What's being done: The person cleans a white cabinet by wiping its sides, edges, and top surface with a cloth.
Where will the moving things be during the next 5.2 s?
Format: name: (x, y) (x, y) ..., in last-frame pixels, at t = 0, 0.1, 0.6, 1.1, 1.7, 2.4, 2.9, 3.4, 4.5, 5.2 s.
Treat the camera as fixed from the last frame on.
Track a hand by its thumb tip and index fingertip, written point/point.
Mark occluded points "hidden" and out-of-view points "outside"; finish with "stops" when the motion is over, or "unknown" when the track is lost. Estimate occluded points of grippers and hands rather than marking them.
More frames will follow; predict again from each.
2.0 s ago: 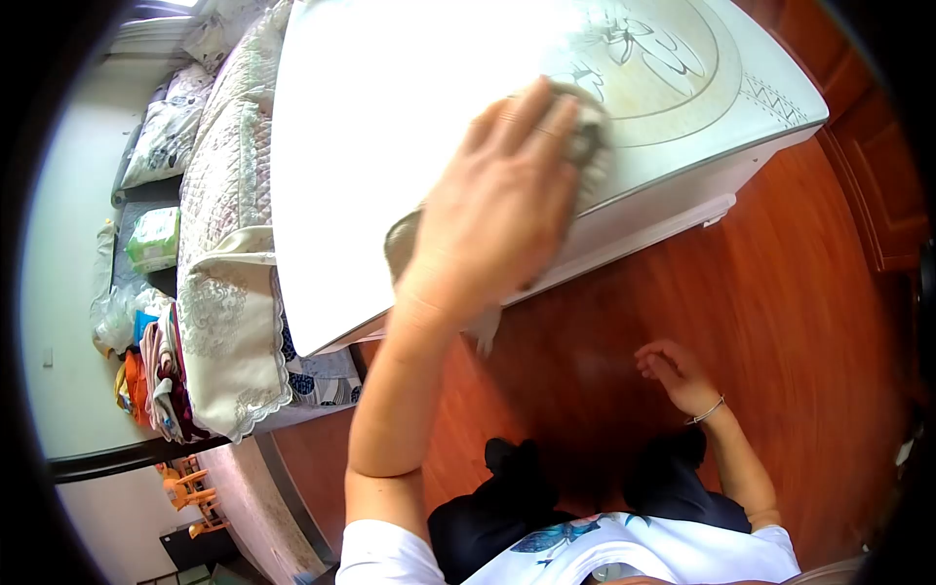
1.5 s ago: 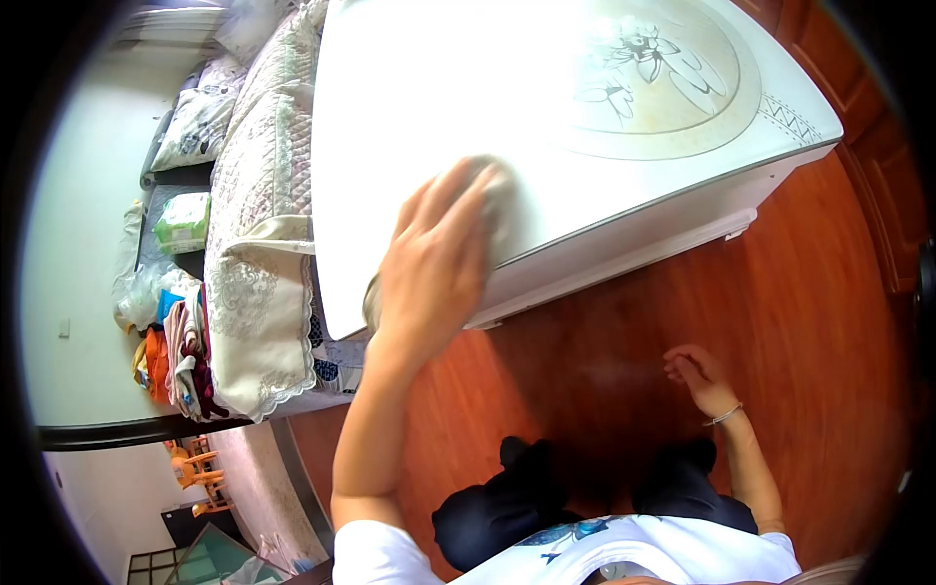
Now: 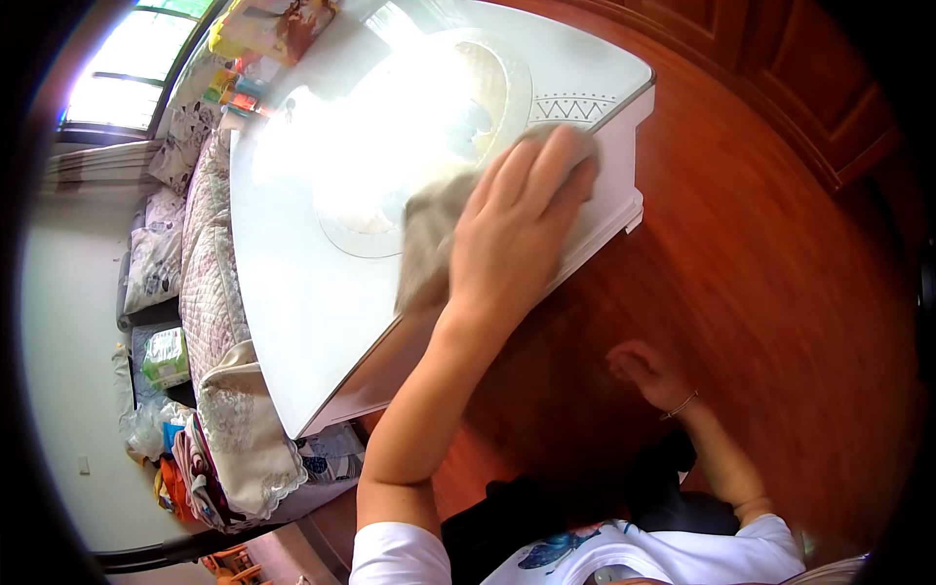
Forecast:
beige cleaning cloth: (453, 219) (415, 280) (399, 383) (540, 272) (528, 314) (403, 420) (407, 402) (518, 422) (520, 370) (562, 280)
left hand: (566, 197)/(581, 171) (501, 256)/(516, 234) (411, 388)/(419, 366) (563, 271)/(579, 243) (533, 326)/(555, 301) (406, 434)/(408, 428) (420, 415)/(424, 397) (483, 439)/(496, 414) (458, 409)/(465, 407) (448, 424)/(455, 422)
right hand: (622, 358)/(613, 357) (619, 360)/(611, 359) (623, 370)/(617, 369) (608, 367)/(603, 368) (622, 363)/(613, 362) (601, 380)/(596, 379) (608, 387)/(603, 385) (511, 434)/(496, 399) (526, 338)/(524, 346) (534, 299)/(543, 283)

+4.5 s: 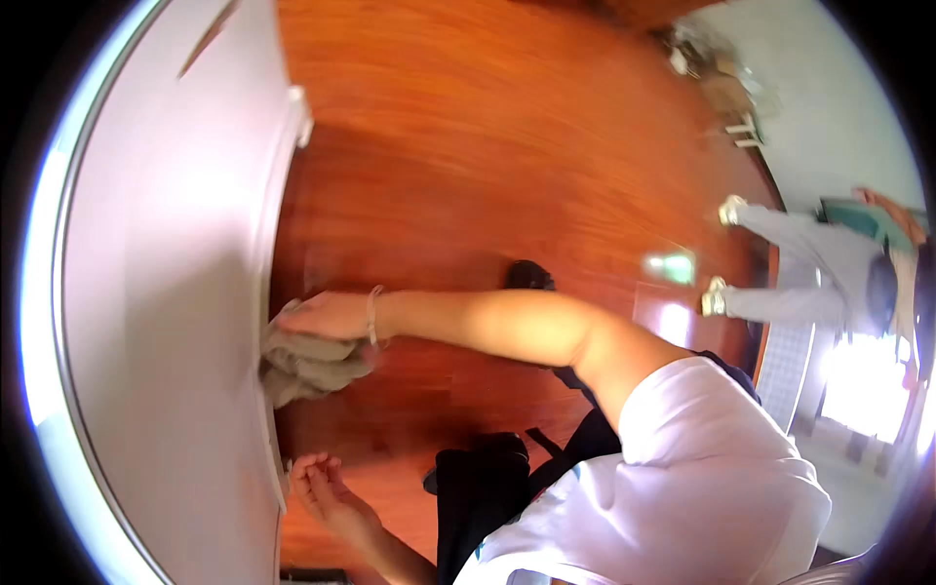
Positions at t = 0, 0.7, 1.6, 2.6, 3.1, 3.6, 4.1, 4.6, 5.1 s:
beige cleaning cloth: (310, 363) (264, 228) (270, 307) (351, 385) (363, 376) (369, 385) (293, 127) (273, 218) (345, 444)
left hand: (309, 469)/(312, 459) (323, 491)/(325, 481) (338, 476)/(343, 466) (418, 337)/(416, 326) (415, 327)/(413, 316) (360, 408)/(360, 383) (351, 463)/(356, 452) (346, 463)/(352, 453) (336, 447)/(311, 433)
right hand: (280, 322)/(290, 336) (254, 279)/(248, 252) (277, 314)/(253, 292) (378, 403)/(358, 371) (387, 393)/(362, 365) (388, 409)/(358, 375) (283, 157)/(297, 121) (275, 237)/(264, 217) (363, 418)/(339, 404)

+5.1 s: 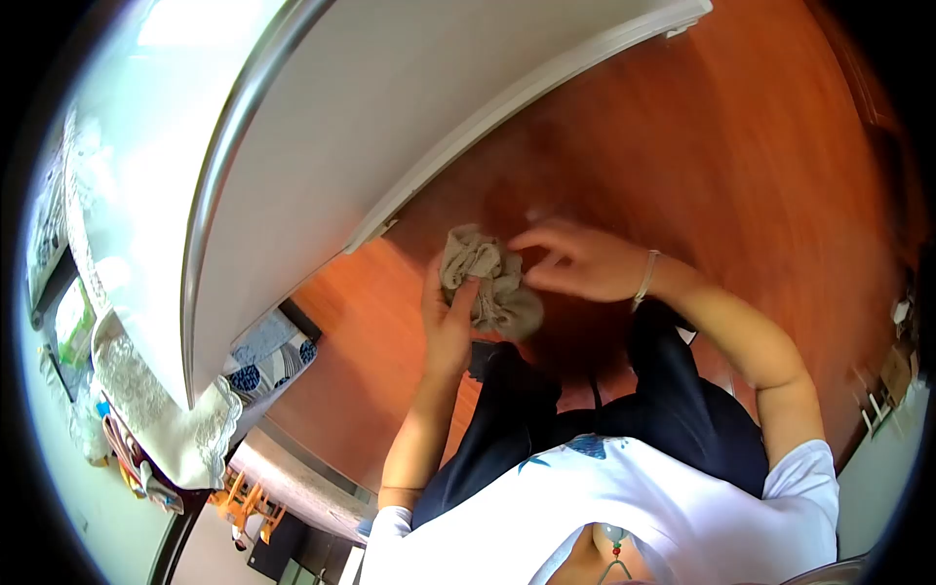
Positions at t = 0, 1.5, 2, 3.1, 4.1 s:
beige cleaning cloth: (487, 281) (384, 245) (269, 334) (403, 213) outside
left hand: (479, 275)/(465, 241) (400, 268)/(384, 242) (272, 319)/(245, 333) (443, 240)/(442, 231) (581, 11)/outside
right hand: (536, 282)/(520, 248) (631, 252)/(624, 252) (612, 243)/(606, 243) (616, 243)/(609, 239) (638, 218)/(631, 213)

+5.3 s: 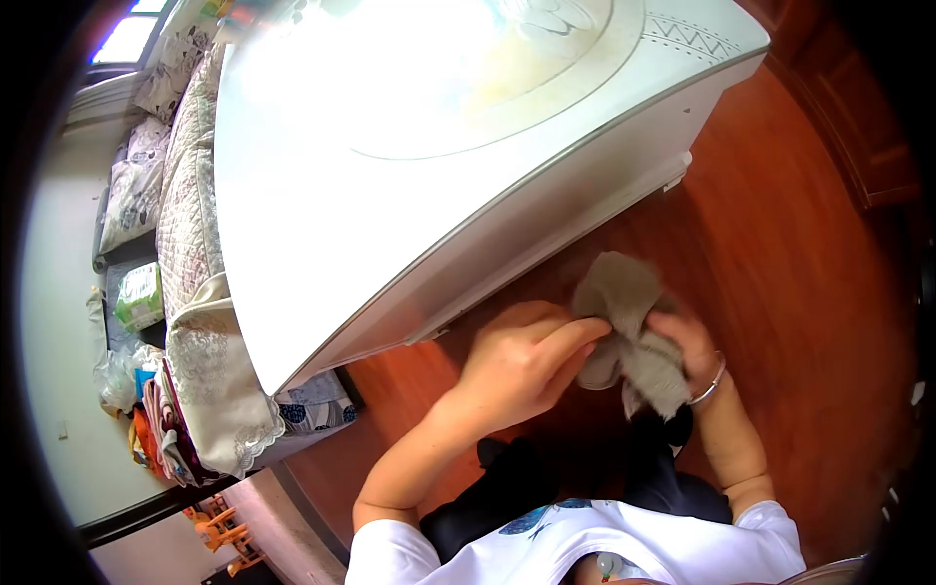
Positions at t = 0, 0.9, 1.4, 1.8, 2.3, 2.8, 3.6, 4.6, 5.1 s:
beige cleaning cloth: (626, 329) (471, 300) (595, 300) (608, 285) (602, 294) (614, 300) (415, 211) (745, 120) (488, 282)
left hand: (585, 349)/(600, 325) (241, 330)/(234, 288) (415, 251)/(412, 182) (342, 228)/(352, 211) (356, 211)/(366, 202) (462, 287)/(465, 234) (503, 407)/(517, 399) (404, 374)/(427, 362) (541, 406)/(564, 396)
right hand: (657, 314)/(626, 294) (444, 359)/(427, 353) (595, 302)/(596, 274) (610, 281)/(612, 254) (603, 289)/(606, 274) (618, 298)/(621, 267) (316, 297)/(325, 294) (756, 76)/(741, 87) (510, 275)/(509, 251)

